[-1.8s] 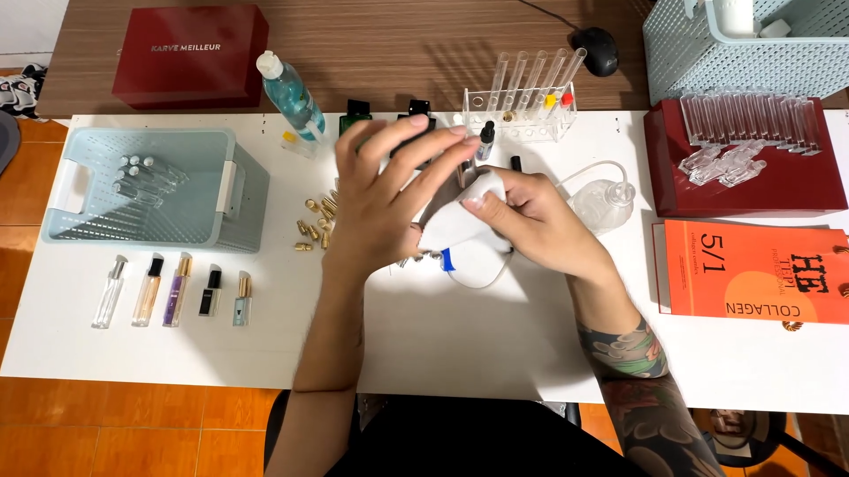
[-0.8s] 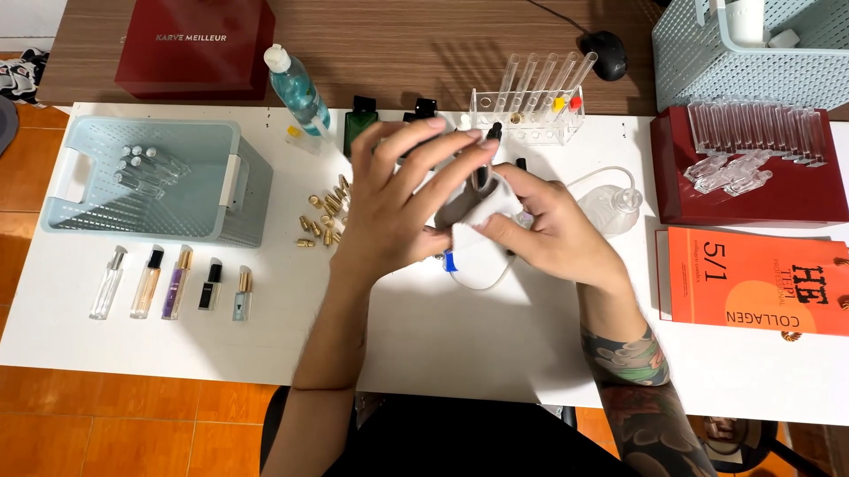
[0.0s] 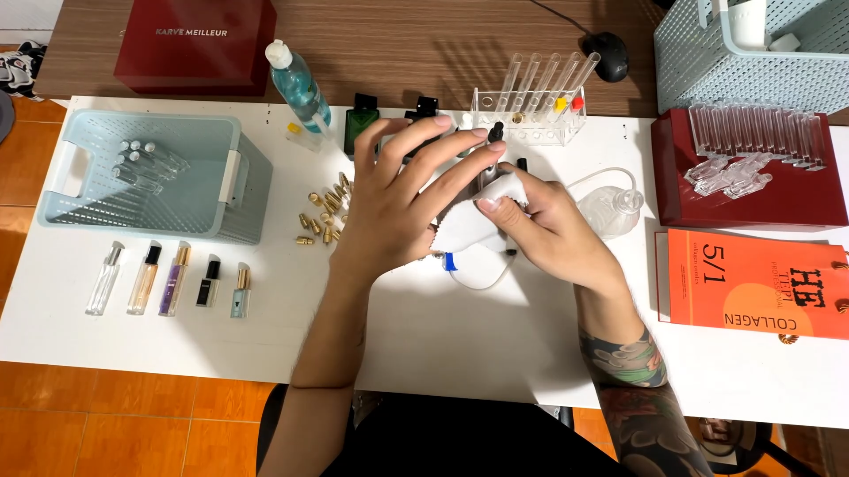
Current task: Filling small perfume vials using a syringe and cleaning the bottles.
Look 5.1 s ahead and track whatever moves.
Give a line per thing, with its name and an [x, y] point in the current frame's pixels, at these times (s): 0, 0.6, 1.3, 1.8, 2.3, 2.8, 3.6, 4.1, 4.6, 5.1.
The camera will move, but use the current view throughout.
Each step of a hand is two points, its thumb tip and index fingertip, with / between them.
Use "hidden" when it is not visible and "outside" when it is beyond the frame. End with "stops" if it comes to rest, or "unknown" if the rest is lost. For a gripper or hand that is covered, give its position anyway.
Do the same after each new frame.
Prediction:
clear glass perfume vial with silver cap: [483, 183] [481, 186] [474, 174] [475, 179] [475, 177] [470, 178] [474, 179] [468, 182] [468, 172] [465, 175]
white cleaning cloth: [478, 215] [488, 210] [481, 206] [486, 193] [488, 195] [486, 195] [475, 211] [487, 197] [477, 206] [477, 212]
left hand: [453, 182]/[492, 149] [479, 210]/[493, 149] [486, 210]/[477, 131] [468, 207]/[480, 132] [473, 204]/[477, 133] [470, 211]/[474, 131] [458, 202]/[484, 145] [481, 243]/[470, 129] [470, 216]/[476, 136] [458, 208]/[472, 135]
right hand: [487, 204]/[483, 202] [490, 226]/[475, 184] [483, 205]/[470, 188] [480, 216]/[471, 176] [489, 206]/[473, 181] [485, 212]/[469, 175] [487, 196]/[478, 202] [489, 228]/[473, 180] [483, 190]/[474, 188] [475, 205]/[468, 199]

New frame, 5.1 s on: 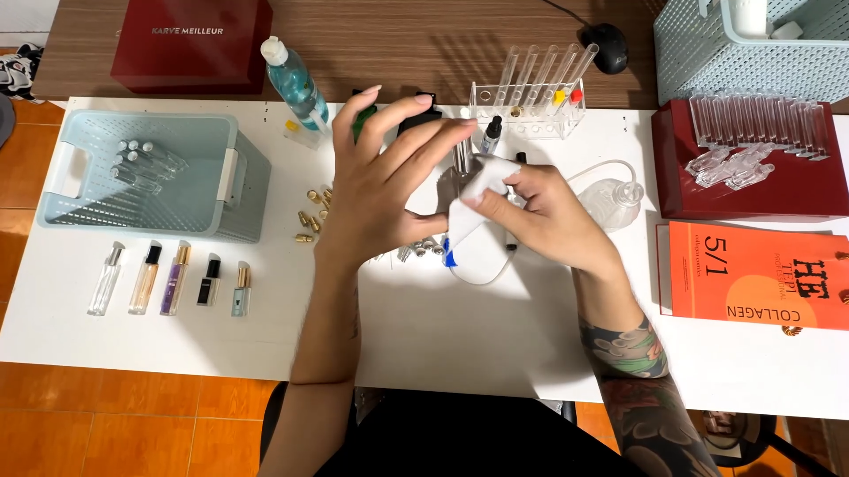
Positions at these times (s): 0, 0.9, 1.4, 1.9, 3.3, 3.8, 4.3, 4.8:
left hand: [456, 203]/[469, 128] [455, 201]/[476, 133] [466, 203]/[478, 131] [474, 211]/[480, 135] [459, 206]/[484, 148] [468, 232]/[473, 142] [457, 204]/[468, 130] [465, 204]/[474, 134]
right hand: [474, 199]/[467, 194] [480, 197]/[470, 195] [471, 216]/[465, 183] [472, 220]/[474, 196] [482, 203]/[473, 201] [484, 228]/[470, 170] [494, 194]/[476, 167] [490, 211]/[469, 169]

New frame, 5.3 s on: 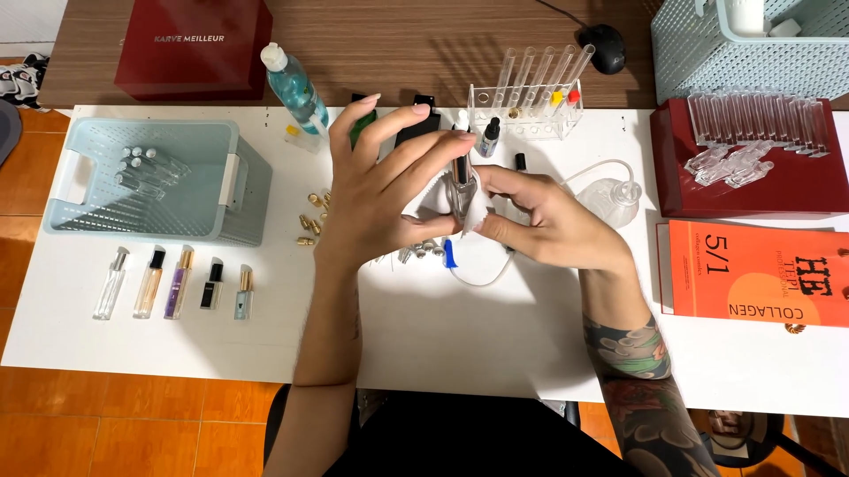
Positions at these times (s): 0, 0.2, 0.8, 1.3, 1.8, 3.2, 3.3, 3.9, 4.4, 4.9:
clear glass perfume vial with silver cap: [460, 184] [459, 182] [460, 178] [462, 178] [469, 174] [458, 167] [460, 174] [460, 173] [460, 178] [463, 184]
white cleaning cloth: [470, 204] [476, 205] [473, 203] [469, 219] [466, 229] [470, 212] [471, 205] [466, 212] [467, 213] [474, 209]
left hand: [468, 218]/[467, 143] [464, 219]/[465, 138] [465, 207]/[469, 139] [439, 196]/[473, 143] [444, 189]/[478, 144] [467, 200]/[461, 130] [464, 207]/[462, 131] [438, 191]/[469, 139] [433, 191]/[462, 141] [458, 205]/[462, 146]
right hand: [477, 230]/[461, 180] [489, 219]/[465, 172] [480, 198]/[462, 176] [478, 200]/[462, 185] [468, 206]/[464, 197] [471, 187]/[462, 186] [468, 215]/[459, 178] [472, 195]/[461, 193] [471, 205]/[459, 199] [471, 228]/[456, 187]

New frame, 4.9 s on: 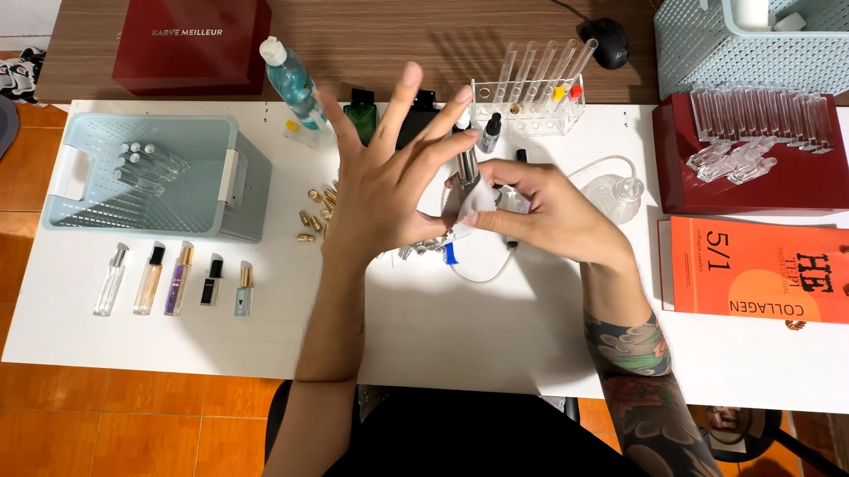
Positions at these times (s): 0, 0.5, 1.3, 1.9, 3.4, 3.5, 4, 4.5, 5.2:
clear glass perfume vial with silver cap: [464, 180] [465, 178] [470, 181] [467, 175] [465, 166] [466, 169] [462, 159] [453, 163] [463, 176]
white cleaning cloth: [475, 205] [478, 205] [482, 209] [474, 220] [461, 213] [474, 218] [462, 208] [463, 204] [469, 232]
left hand: [459, 202]/[464, 142] [469, 211]/[468, 136] [464, 224]/[476, 140] [458, 200]/[480, 141] [421, 170]/[474, 130] [449, 191]/[476, 128] [451, 172]/[470, 120] [460, 186]/[461, 126] [462, 203]/[476, 133]
right hand: [472, 224]/[457, 183] [476, 224]/[464, 174] [481, 226]/[469, 181] [479, 207]/[482, 203] [475, 186]/[475, 200] [476, 204]/[466, 186] [477, 178]/[465, 178] [468, 194]/[464, 180] [466, 225]/[453, 189]

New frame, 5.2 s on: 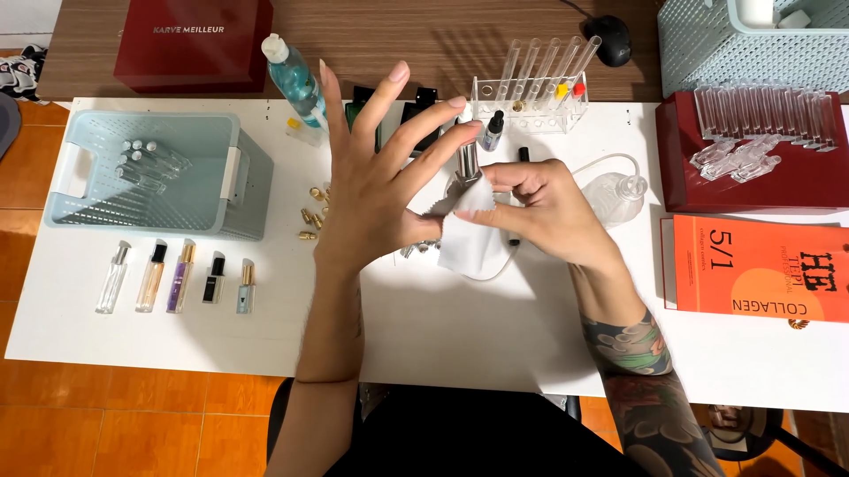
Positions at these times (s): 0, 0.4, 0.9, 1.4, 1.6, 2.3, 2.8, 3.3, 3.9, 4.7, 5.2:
clear glass perfume vial with silver cap: [466, 172] [465, 170] [467, 165] [467, 166] [464, 171] [467, 171] [463, 175] [468, 186] [476, 199] [471, 196] [487, 183]
white cleaning cloth: [471, 229] [472, 220] [469, 221] [467, 220] [472, 220] [474, 210] [476, 213] [477, 237] [487, 235] [489, 219] [485, 221]
left hand: [465, 200]/[479, 129] [453, 194]/[479, 132] [441, 184]/[474, 136] [444, 180]/[475, 136] [459, 208]/[472, 135] [460, 207]/[474, 136] [466, 208]/[467, 128] [474, 227]/[491, 159] [488, 242]/[491, 153] [477, 211]/[498, 148] [465, 224]/[497, 163]
right hand: [468, 222]/[456, 185] [481, 194]/[468, 188] [477, 188]/[468, 197] [485, 178]/[473, 195] [471, 219]/[457, 192] [475, 219]/[462, 186] [479, 223]/[459, 186] [479, 194]/[468, 188] [496, 179]/[479, 187] [509, 170]/[493, 181] [484, 195]/[471, 175]

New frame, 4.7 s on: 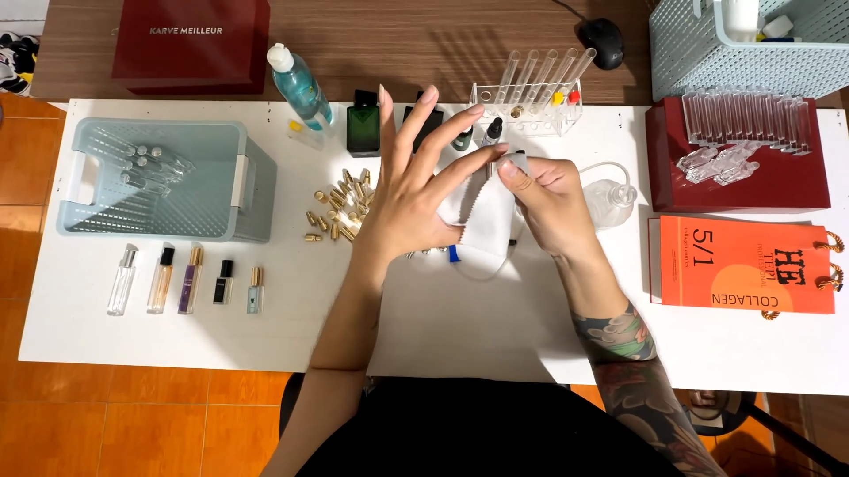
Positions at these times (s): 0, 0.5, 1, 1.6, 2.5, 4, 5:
clear glass perfume vial with silver cap: [475, 193] [490, 181] [494, 191] [488, 197] [477, 198] hidden hidden
left hand: [480, 208]/[502, 148] [468, 219]/[501, 163] [488, 223]/[512, 156] [470, 220]/[512, 163] [449, 212]/[504, 168] [461, 215]/[491, 163] [462, 222]/[500, 159]
right hand: [509, 168]/[493, 177] [486, 192]/[473, 173] [504, 188]/[486, 179] [504, 196]/[488, 181] [506, 197]/[495, 191] [491, 187]/[483, 184] [485, 199]/[471, 170]

